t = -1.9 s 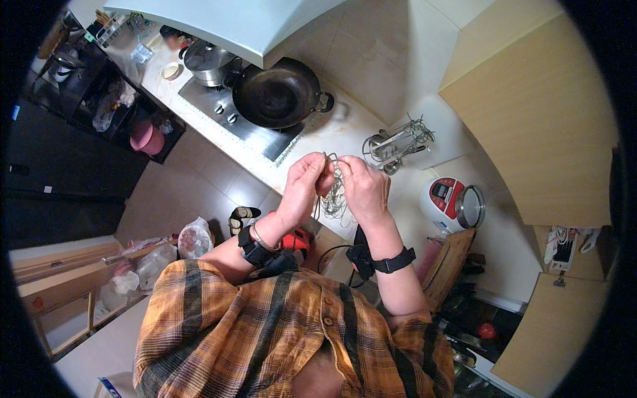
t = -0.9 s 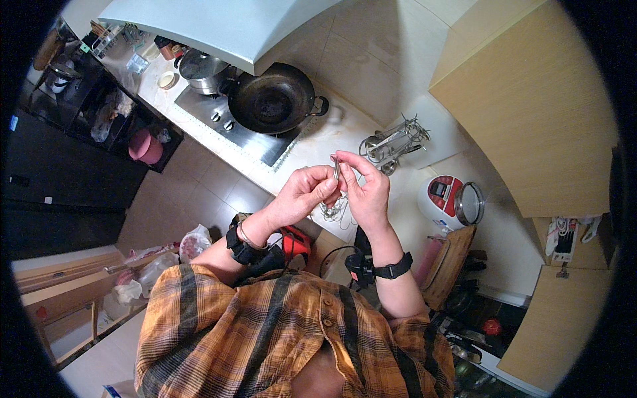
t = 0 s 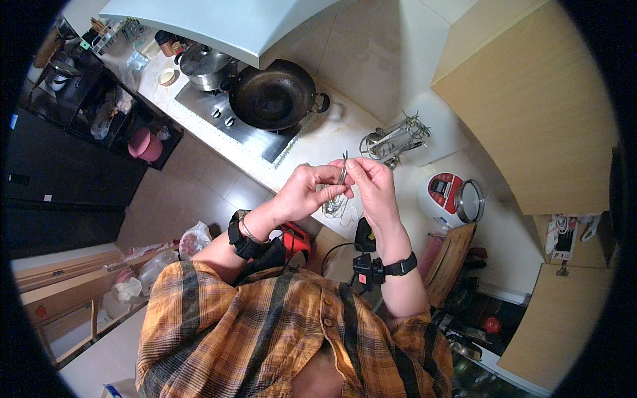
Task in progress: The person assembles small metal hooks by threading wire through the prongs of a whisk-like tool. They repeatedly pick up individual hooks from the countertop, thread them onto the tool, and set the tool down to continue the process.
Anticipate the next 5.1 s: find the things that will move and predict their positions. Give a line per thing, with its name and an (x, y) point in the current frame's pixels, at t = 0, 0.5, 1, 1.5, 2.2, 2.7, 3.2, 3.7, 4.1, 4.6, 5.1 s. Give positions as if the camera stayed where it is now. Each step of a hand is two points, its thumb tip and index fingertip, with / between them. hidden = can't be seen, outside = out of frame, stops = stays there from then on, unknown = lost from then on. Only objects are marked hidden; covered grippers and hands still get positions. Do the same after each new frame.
aligned bunch of metal S-hooks: (342, 174) (316, 160) (311, 160) (289, 197) (295, 235) (301, 233) (302, 230) (298, 231) (305, 215) (296, 200) (294, 201)
metal S-hook: hidden hidden hidden hidden (344, 213) (354, 203) (348, 216) (344, 216) (328, 211) (313, 207) (308, 202)
left hand: (346, 189)/(350, 185) (301, 124)/(310, 125) (293, 127)/(300, 130) (284, 175)/(291, 180) (288, 218)/(292, 223) (298, 218)/(303, 222) (299, 214)/(304, 220) (294, 215)/(299, 220) (301, 204)/(308, 206) (292, 193)/(299, 199) (283, 188)/(290, 192)
right hand: (349, 161)/(335, 166) (354, 173)/(333, 183) (331, 200)/(334, 175) (361, 228)/(362, 232) (342, 218)/(345, 222) (351, 215)/(353, 219) (354, 217)/(354, 222) (355, 212)/(359, 214) (345, 211)/(342, 217) (334, 206)/(332, 210) (323, 198)/(319, 205)

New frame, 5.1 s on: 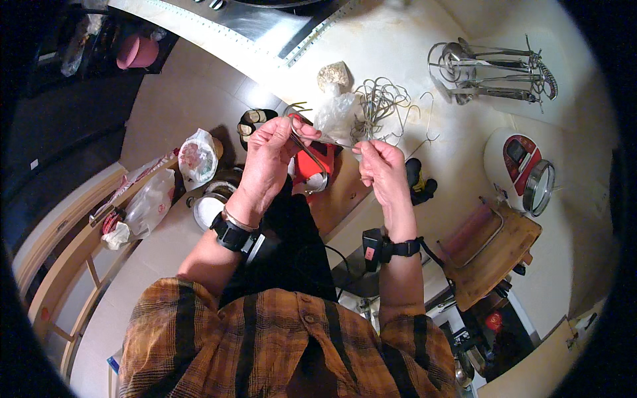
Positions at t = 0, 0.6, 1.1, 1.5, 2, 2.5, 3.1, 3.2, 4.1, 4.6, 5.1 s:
aligned bunch of metal S-hooks: (306, 147) (315, 142) (311, 130) (314, 128) (309, 138) (312, 140) (337, 148) (338, 149) (332, 150) (327, 152) (313, 138)
metal S-hook: (405, 123) (405, 123) (405, 123) (405, 123) (405, 123) (411, 128) (389, 133) (387, 133) (358, 124) hidden hidden
left hand: (284, 121)/(299, 128) (301, 127)/(313, 139) (295, 106)/(314, 106) (301, 106)/(313, 120) (300, 127)/(309, 135) (310, 134)/(316, 139) (329, 136)/(337, 144) (331, 139)/(340, 146) (335, 156)/(346, 155) (325, 139)/(336, 150) (290, 107)/(307, 115)
right hand: (364, 141)/(354, 150) (337, 142)/(331, 152) (336, 144)/(327, 144) (336, 146)/(331, 143) (402, 144)/(404, 148) (399, 146)/(402, 146) (377, 153)/(376, 149) (375, 152)/(373, 147) (349, 147)/(351, 135) (348, 151)/(352, 132) (343, 156)/(334, 152)

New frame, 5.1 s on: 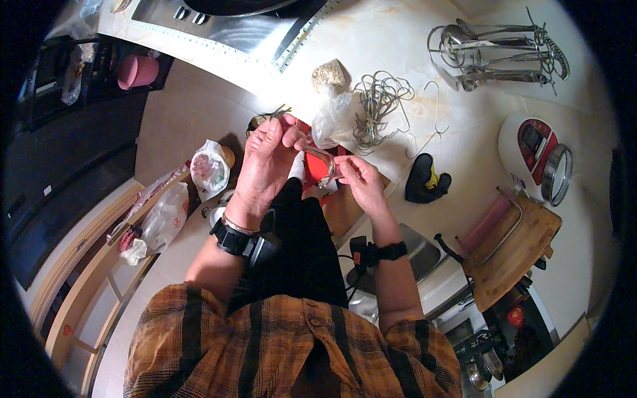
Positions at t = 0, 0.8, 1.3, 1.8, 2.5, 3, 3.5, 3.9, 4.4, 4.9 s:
aligned bunch of metal S-hooks: (307, 148) (313, 150) (320, 153) (299, 154) (308, 156) (319, 144) (290, 155) (286, 165) stops
metal S-hook: (437, 106) (437, 106) (437, 106) (437, 106) (429, 102) (347, 154) (309, 160) (299, 153) (322, 128) (297, 166)
left hand: (273, 122)/(293, 128) (292, 127)/(315, 139) (316, 150)/(326, 158) (292, 148)/(302, 152) (303, 147)/(312, 154) (302, 127)/(317, 136) (265, 131)/(283, 141) (268, 141)/(285, 148) (285, 151)/(300, 163) (273, 141)/(287, 153)
right hand: (344, 161)/(335, 158) (332, 167)/(327, 167) (334, 170)/(328, 162) (419, 139)/(420, 143) (429, 123)/(432, 124) (382, 177)/(382, 171) (351, 176)/(347, 166) (326, 162)/(318, 156) (330, 152)/(325, 144) (330, 183)/(324, 179)

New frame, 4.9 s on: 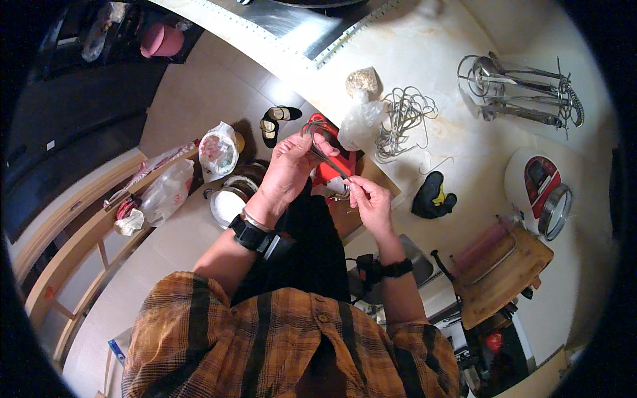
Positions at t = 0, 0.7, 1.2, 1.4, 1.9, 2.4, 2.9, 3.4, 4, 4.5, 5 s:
aligned bunch of metal S-hooks: (323, 159) (324, 166) (309, 157) (315, 160) (324, 162) (323, 159) (327, 161) (326, 162) (322, 163) (324, 165) (329, 165)
metal S-hook: hidden hidden hidden hidden hidden hidden hidden hidden (411, 130) (419, 139) (429, 162)
tangled pile of metal S-hooks: (403, 119) (403, 119) (403, 119) (403, 118) (396, 110) (400, 110) (405, 112) (405, 112) (404, 111) (413, 110) (418, 107)
left hand: (310, 134)/(322, 147) (304, 145)/(313, 156) (303, 147)/(308, 161) (307, 149)/(312, 162) (315, 152)/(318, 164) (314, 152)/(316, 165) (321, 150)/(324, 165) (320, 153)/(324, 167) (317, 154)/(322, 169) (320, 153)/(324, 170) (324, 154)/(329, 171)
right hand: (352, 183)/(346, 179) (361, 174)/(363, 167) (395, 154)/(395, 157) (393, 145)/(391, 144) (421, 138)/(423, 141) (429, 132)/(431, 133) (434, 144)/(431, 142) (445, 166)/(446, 163) (415, 136)/(420, 138) (408, 150)/(408, 148) (419, 169)/(429, 166)

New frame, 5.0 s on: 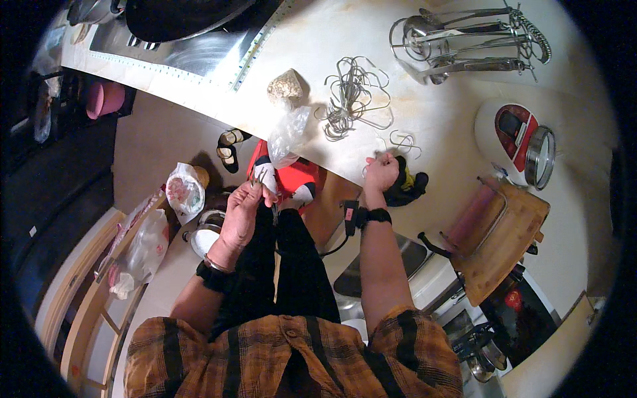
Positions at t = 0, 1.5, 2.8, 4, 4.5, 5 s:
metal S-hook: (386, 147) (330, 172) hidden hidden hidden hidden
left hand: (257, 184)/(267, 199) (270, 182)/(284, 194) (259, 182)/(273, 188) (262, 184)/(271, 193) (262, 186)/(272, 197) (266, 188)/(275, 197)
right hand: (377, 159)/(387, 152) (317, 170)/(311, 175) (313, 158)/(311, 176) (370, 123)/(373, 122) (357, 123)/(359, 121) (354, 125)/(357, 123)

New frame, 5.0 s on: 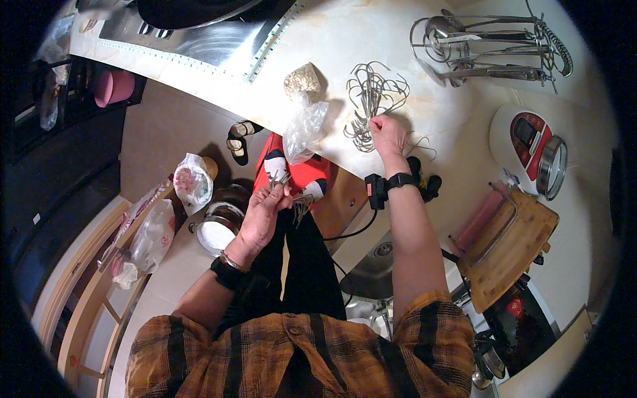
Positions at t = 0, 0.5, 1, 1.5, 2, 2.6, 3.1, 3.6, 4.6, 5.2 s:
aligned bunch of metal S-hooks: (289, 195) (293, 196) (295, 197) (309, 188) (312, 181) (239, 120) (255, 93) (263, 81) (259, 77) (247, 70)
left hand: (280, 184)/(288, 194) (285, 184)/(292, 194) (287, 181)/(294, 193) (312, 169)/(317, 183) (315, 168)/(318, 183) (274, 128)/(268, 131) (280, 123)/(282, 118) (290, 112)/(290, 104) (282, 104)/(281, 96) (264, 96)/(265, 86)
right hand: (370, 123)/(373, 121) (368, 122)/(368, 119) (371, 128)/(371, 124) (377, 128)/(378, 129) (369, 134)/(374, 134) (373, 136)/(377, 134) (369, 139)/(372, 138) (369, 141)/(374, 139) (374, 164)/(385, 159) (372, 161)/(382, 156)

